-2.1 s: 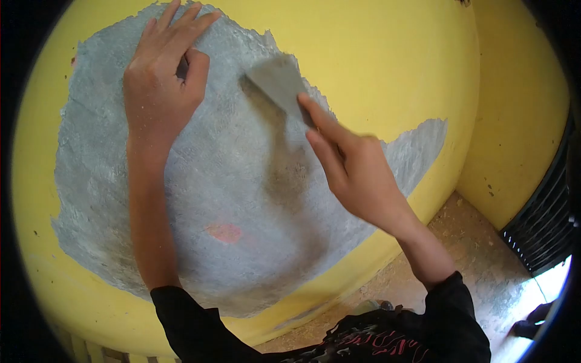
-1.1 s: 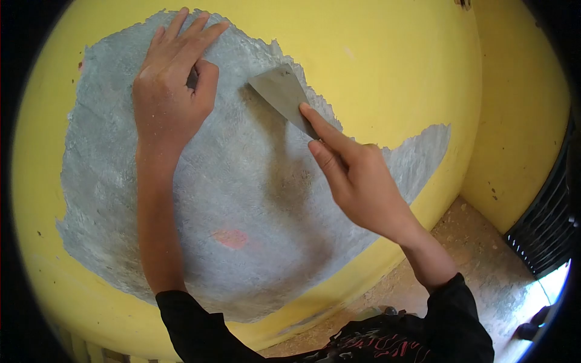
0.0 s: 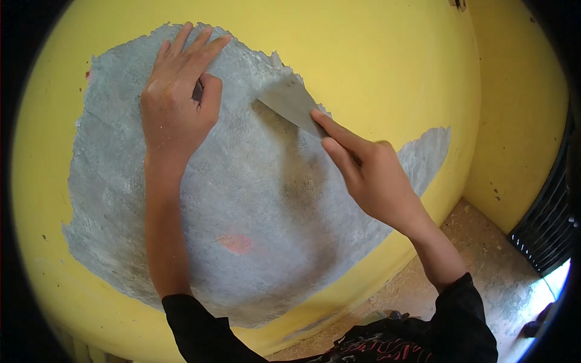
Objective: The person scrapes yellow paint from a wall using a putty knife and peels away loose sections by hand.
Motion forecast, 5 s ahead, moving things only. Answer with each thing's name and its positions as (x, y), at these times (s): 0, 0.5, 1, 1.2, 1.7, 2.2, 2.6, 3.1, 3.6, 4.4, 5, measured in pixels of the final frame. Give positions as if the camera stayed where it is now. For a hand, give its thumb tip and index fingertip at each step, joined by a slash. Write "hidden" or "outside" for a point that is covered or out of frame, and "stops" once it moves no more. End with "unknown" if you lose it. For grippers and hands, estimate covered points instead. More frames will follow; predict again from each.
metal putty knife: (304, 112) (299, 96) (299, 100) (303, 104) (305, 107) (306, 112) (297, 96) (298, 106) (297, 107) (298, 103) (289, 109)
right hand: (328, 144)/(321, 118) (329, 133)/(321, 112) (332, 134)/(323, 113) (334, 132)/(322, 111) (332, 130)/(322, 106) (332, 139)/(321, 119) (326, 130)/(316, 108) (327, 133)/(316, 108) (324, 139)/(313, 116) (322, 132)/(312, 105) (315, 139)/(306, 108)

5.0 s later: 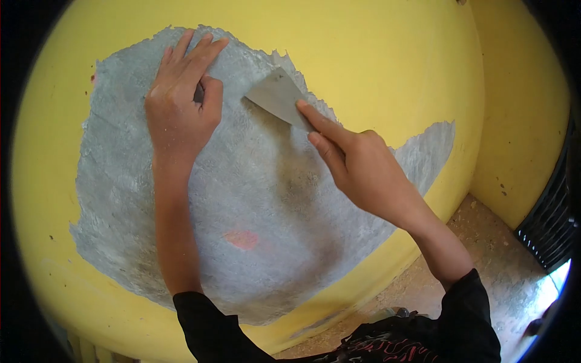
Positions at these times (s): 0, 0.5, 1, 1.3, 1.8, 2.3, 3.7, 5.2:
metal putty knife: (290, 105) (300, 92) (418, 200) (437, 245) (424, 192) (409, 160) (410, 171) (404, 156)
left hand: (202, 73)/(225, 40) (201, 74)/(225, 41) (197, 77)/(226, 45) (198, 77)/(228, 47) (196, 77)/(223, 52) (197, 78)/(226, 52) (324, 163)/(357, 149) (335, 163)/(361, 151)
right hand: (317, 134)/(307, 104) (324, 128)/(321, 93) (427, 210)/(420, 220) (441, 250)/(435, 259) (428, 191)/(428, 209) (413, 163)/(415, 186) (415, 173)/(417, 196) (403, 164)/(405, 167)

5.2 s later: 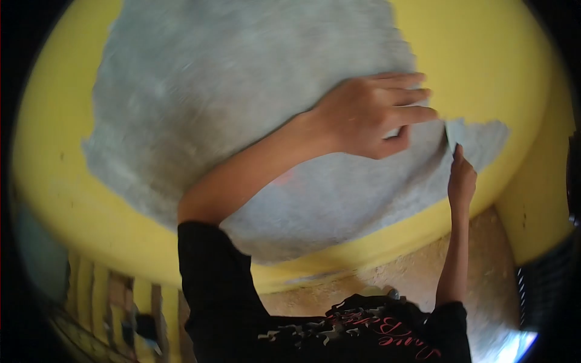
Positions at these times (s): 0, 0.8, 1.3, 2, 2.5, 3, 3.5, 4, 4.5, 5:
metal putty knife: (456, 142) (452, 139) (450, 135) (427, 260) (412, 351) (462, 278) (453, 172) (450, 156) (450, 153) (450, 148)
left hand: (395, 123)/(427, 120) (88, 182)/(68, 190) (111, 189)/(96, 199) (377, 273)/(381, 271) (336, 285)/(332, 286) (361, 270)/(360, 273) (446, 198)/(451, 201) (455, 157)/(462, 168) (456, 155)/(464, 174) (455, 149)/(466, 168)
right hand: (453, 149)/(452, 153) (451, 142)/(446, 169) (447, 143)/(443, 167) (418, 271)/(422, 270) (404, 353)/(402, 359) (460, 281)/(455, 288) (463, 182)/(462, 203) (461, 168)/(456, 188) (461, 167)/(453, 185) (462, 161)/(454, 172)

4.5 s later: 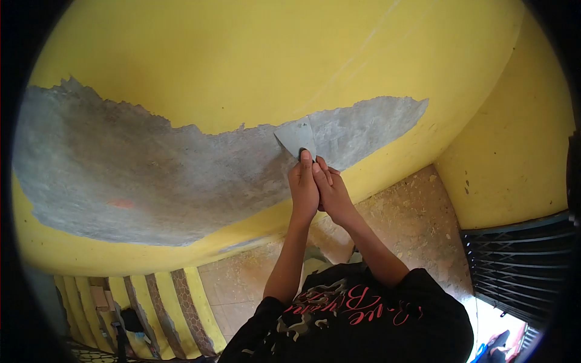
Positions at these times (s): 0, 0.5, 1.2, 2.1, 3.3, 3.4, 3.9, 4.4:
metal putty knife: (300, 146) (301, 139) (314, 149) (317, 145) (313, 140) (320, 147) (303, 139) (308, 142)
left hand: (303, 150)/(323, 170) (302, 143)/(328, 161) (315, 148)/(335, 173) (321, 145)/(332, 151) (319, 144)/(328, 148) (323, 146)/(332, 151) (310, 142)/(321, 149) (312, 141)/(322, 148)
right hand: (316, 162)/(309, 181) (317, 156)/(313, 165) (326, 161)/(318, 175) (339, 162)/(342, 190) (334, 162)/(341, 186) (339, 165)/(346, 189) (329, 158)/(338, 185) (328, 155)/(336, 180)

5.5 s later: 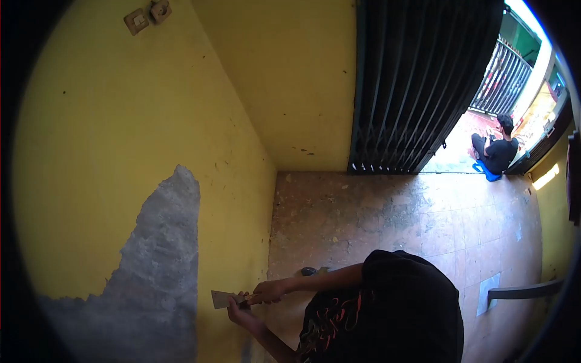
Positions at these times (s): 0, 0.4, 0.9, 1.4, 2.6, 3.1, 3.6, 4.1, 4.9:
metal putty knife: (231, 299) (272, 342) (321, 351) (377, 273) (261, 291) (212, 295) (143, 274) (142, 278) (138, 275)
left hand: (228, 299)/(232, 294) (269, 341)/(268, 333) (311, 354)/(320, 349) (382, 294)/(380, 296) (285, 362)/outside (304, 327)/(301, 323) (163, 302)/(164, 291) (138, 280)/(146, 275) (133, 279)/(143, 273)
right hand: (248, 303)/(263, 303) (295, 343)/(305, 338) (338, 350)/(343, 343) (390, 268)/(391, 261) (285, 286)/(282, 277) (229, 301)/(234, 295) (161, 283)/(144, 272) (165, 289)/(146, 276) (161, 290)/(143, 276)

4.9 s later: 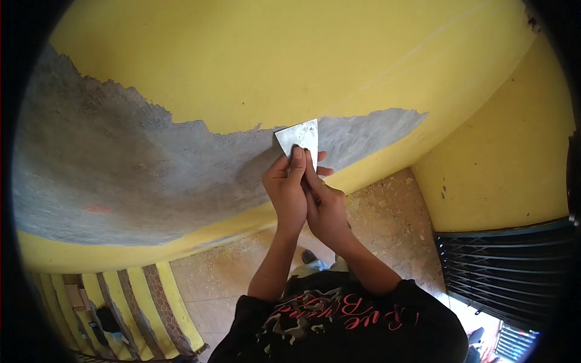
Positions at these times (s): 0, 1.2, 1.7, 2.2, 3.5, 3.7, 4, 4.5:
metal putty knife: (301, 150) (299, 152) (296, 148) (293, 155) (293, 156) stops
left hand: (298, 152)/(313, 157) (295, 151)/(310, 157) (291, 152)/(308, 157) (287, 155)/(304, 161) (289, 151)/(301, 155) (291, 154)/(302, 158) (288, 149)/(301, 154) (287, 153)/(297, 158)
right hand: (306, 191)/(307, 158) (304, 190)/(305, 156) (300, 195)/(302, 158) (297, 196)/(298, 162) (297, 196)/(299, 158) (299, 194)/(301, 157) (297, 197)/(297, 159) (294, 194)/(296, 155)

